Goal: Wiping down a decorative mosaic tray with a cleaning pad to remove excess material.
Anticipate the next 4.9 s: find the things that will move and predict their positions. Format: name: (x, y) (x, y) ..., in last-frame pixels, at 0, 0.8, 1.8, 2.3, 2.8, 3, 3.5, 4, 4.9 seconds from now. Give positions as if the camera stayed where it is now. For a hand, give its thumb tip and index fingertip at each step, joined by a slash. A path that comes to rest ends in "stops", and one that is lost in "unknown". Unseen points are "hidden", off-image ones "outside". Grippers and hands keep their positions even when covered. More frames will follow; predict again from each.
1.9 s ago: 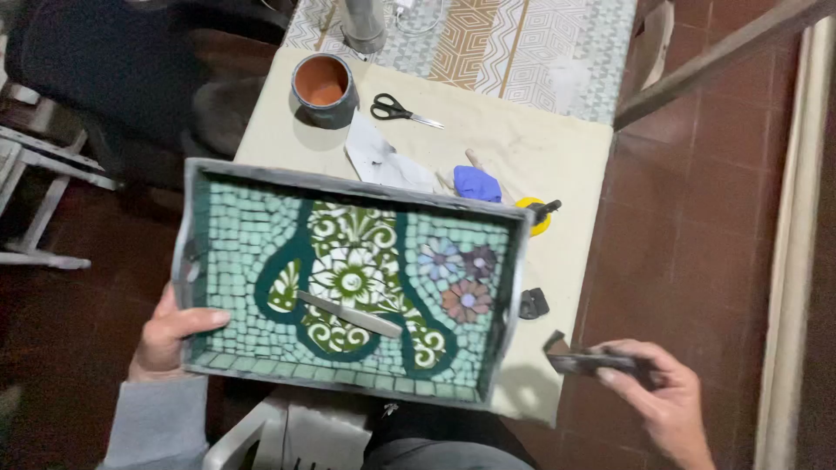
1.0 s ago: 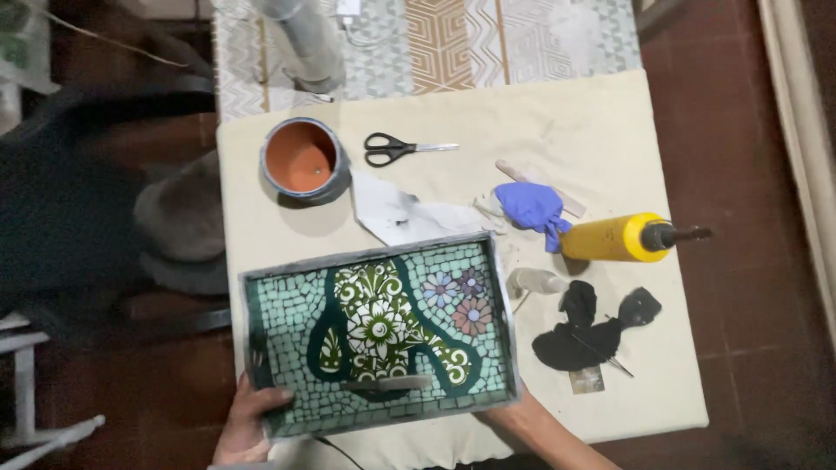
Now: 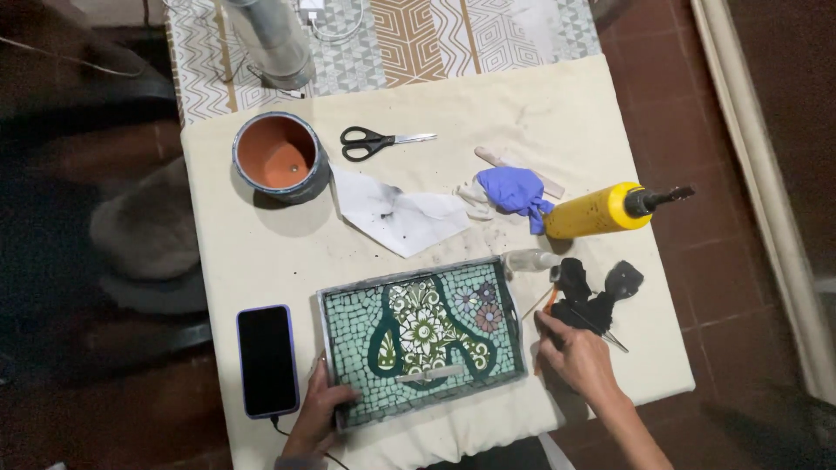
green mosaic tray: (421, 342) (424, 342) (404, 315) (406, 301) (422, 322) (422, 322) (422, 322) (414, 302) (407, 296)
dark gray sanding pad: hidden (481, 401) (436, 279) (517, 325) (493, 364) (495, 381) (494, 396) (515, 303) (503, 319)
small flat metal knife: (432, 373) (432, 374) (420, 342) (431, 311) (443, 335) stops
left hand: (353, 397)/(343, 345) (352, 349)/(359, 347) (336, 341)/(342, 333) (361, 351)/(337, 334) (450, 389)/(436, 370) (500, 404)/(512, 377) (490, 397)/(465, 348) (412, 384)/(370, 362) (408, 375)/(363, 357)
right hand: (548, 345)/(544, 318) (461, 366)/(472, 379) (444, 301)/(449, 285) (522, 343)/(537, 337) (503, 359)/(498, 347) (496, 391)/(493, 392) (500, 418)/(506, 417) (509, 324)/(507, 309) (498, 334)/(498, 319)

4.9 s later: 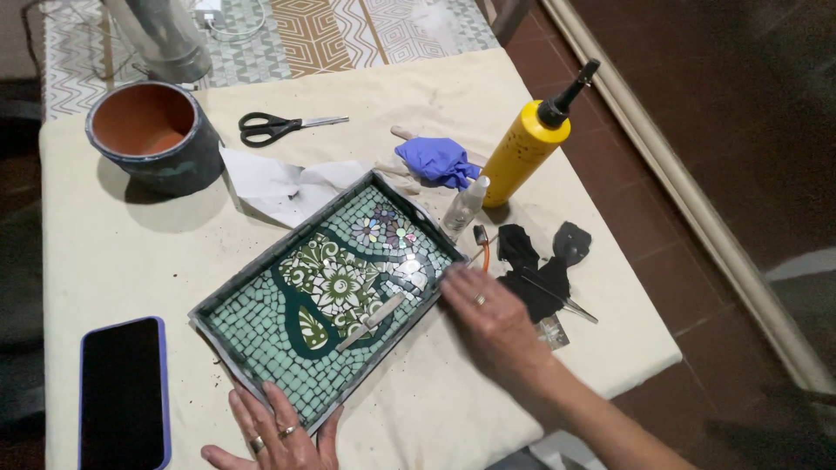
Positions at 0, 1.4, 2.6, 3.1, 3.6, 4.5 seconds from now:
dark gray sanding pad: (448, 279) (432, 299) (461, 274) (464, 268) (419, 321) (372, 362)
right hand: (444, 301)/(441, 280) (432, 330)/(423, 302) (459, 306)/(452, 286) (462, 294)/(460, 279) (415, 358)/(412, 338) (368, 405)/(366, 379)

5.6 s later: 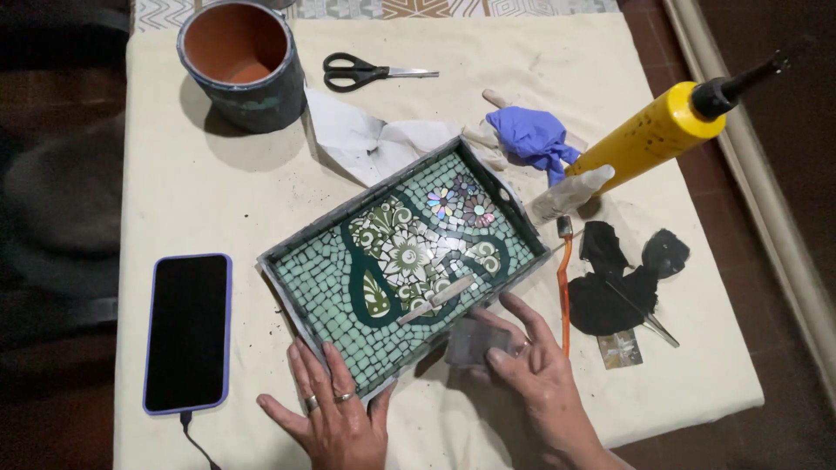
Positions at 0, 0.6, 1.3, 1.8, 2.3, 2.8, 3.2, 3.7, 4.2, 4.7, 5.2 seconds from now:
green mosaic tray: (402, 261) (404, 262) (406, 262) (406, 261) (406, 263) (409, 263) (409, 261) (404, 257) (398, 264) (393, 273) (385, 271)
dark gray sanding pad: (475, 343) (522, 329) (464, 348) (408, 368) (409, 367) (395, 374) (439, 335) (440, 336) (523, 286) (526, 288) (558, 257)
left hand: (392, 385)/(329, 346) (392, 382)/(325, 346) (395, 391)/(329, 348) (395, 395)/(333, 345) (392, 394)/(330, 348) (391, 403)/(335, 345) (395, 384)/(333, 344) (393, 381)/(332, 344) (392, 387)/(335, 349) (385, 388)/(329, 353) (374, 387)/(326, 354)
right hand: (492, 354)/(503, 297) (535, 342)/(523, 318) (459, 364)/(461, 344) (396, 391)/(396, 379) (405, 402)/(400, 380) (388, 398)/(385, 395) (433, 356)/(437, 339) (432, 368)/(432, 346) (511, 312)/(512, 290) (515, 307)/(519, 290) (545, 287)/(545, 264)

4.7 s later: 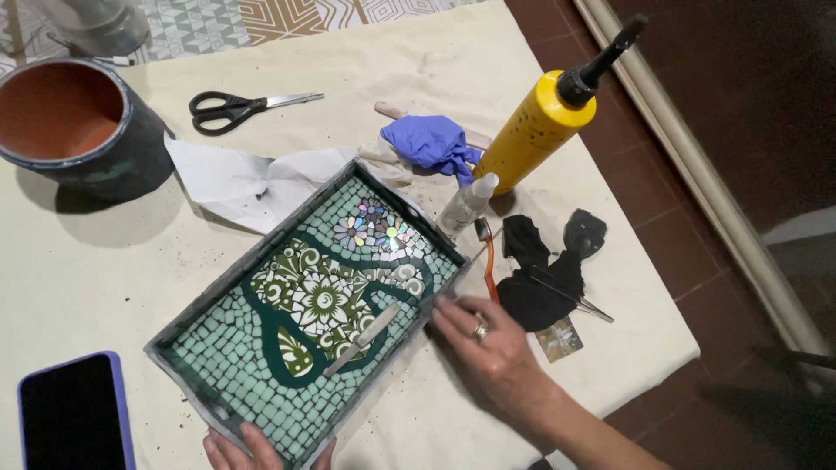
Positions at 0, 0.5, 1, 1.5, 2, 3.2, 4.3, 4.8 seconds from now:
green mosaic tray: (313, 311) (307, 309) (316, 310) (319, 307) (319, 303) stops
dark gray sanding pad: (440, 307) (466, 269) (419, 326) (449, 295) (403, 333) (361, 391) (426, 320) (445, 309)
right hand: (433, 329)/(433, 311) (460, 301)/(455, 278) (415, 351)/(416, 331) (456, 323)/(442, 300) (401, 373)/(393, 344) (358, 424)/(353, 407) (416, 353)/(417, 330) (437, 341)/(435, 316)

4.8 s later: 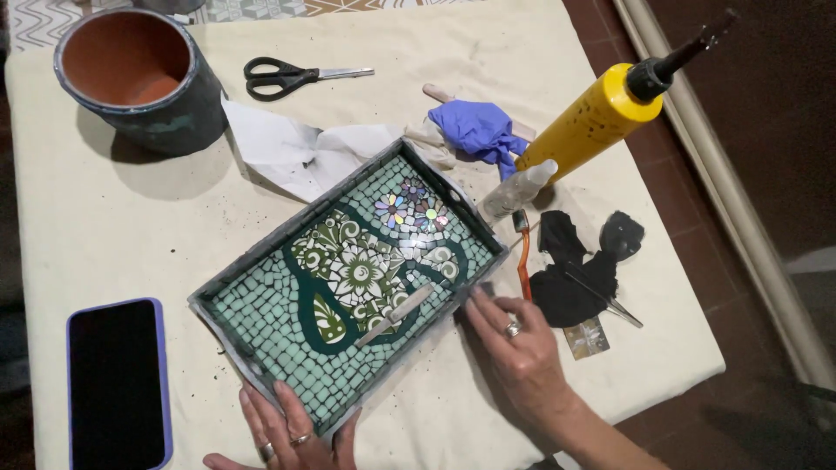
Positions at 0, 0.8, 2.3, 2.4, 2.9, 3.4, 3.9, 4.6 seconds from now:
green mosaic tray: (350, 282) (336, 292) (356, 292) (359, 297) (362, 297) (356, 298) (326, 287) (188, 215)
dark gray sanding pad: (475, 296) (483, 286) (546, 260) (528, 269) (533, 268) (530, 293) (508, 303) (403, 177)
small flat metal knife: (395, 315) (395, 315) (395, 315) (395, 315) (394, 328) (373, 333) (346, 326) (347, 215)
left hand: (357, 411)/(283, 380) (331, 415)/(275, 395) (367, 418)/(280, 375) (361, 422)/(276, 395) (329, 423)/(253, 404) (275, 439)/(252, 400) (303, 381)/(263, 367) (300, 327)/(176, 318)
right hand: (465, 328)/(465, 302) (473, 315)/(476, 291) (548, 275)/(536, 243) (531, 282)/(517, 253) (528, 273)/(512, 254) (532, 308)/(517, 281) (507, 312)/(489, 286) (391, 181)/(387, 160)

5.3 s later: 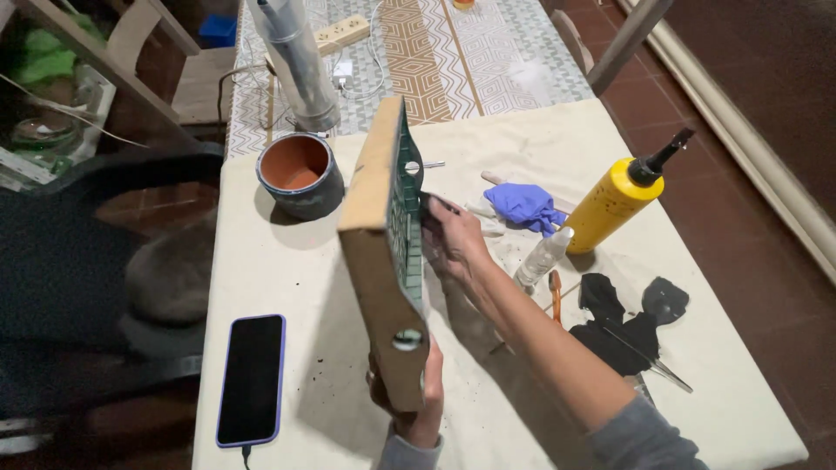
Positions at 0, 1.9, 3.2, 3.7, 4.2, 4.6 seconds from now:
green mosaic tray: (389, 248) (373, 249) (386, 344) (394, 342) (385, 343) (386, 340)
dark gray sanding pad: (438, 205) (447, 214) (519, 383) (546, 388) (549, 386) (538, 398)
left hand: (426, 341)/(392, 331) (451, 456)/(389, 341) (358, 413)/(338, 384) (393, 426)/(377, 405) (394, 434)/(365, 421) (399, 437)/(367, 425)
right hand: (430, 201)/(423, 196) (448, 225)/(433, 234) (518, 402)/(511, 368) (552, 412)/(537, 368) (537, 398)/(535, 370) (526, 401)/(527, 384)

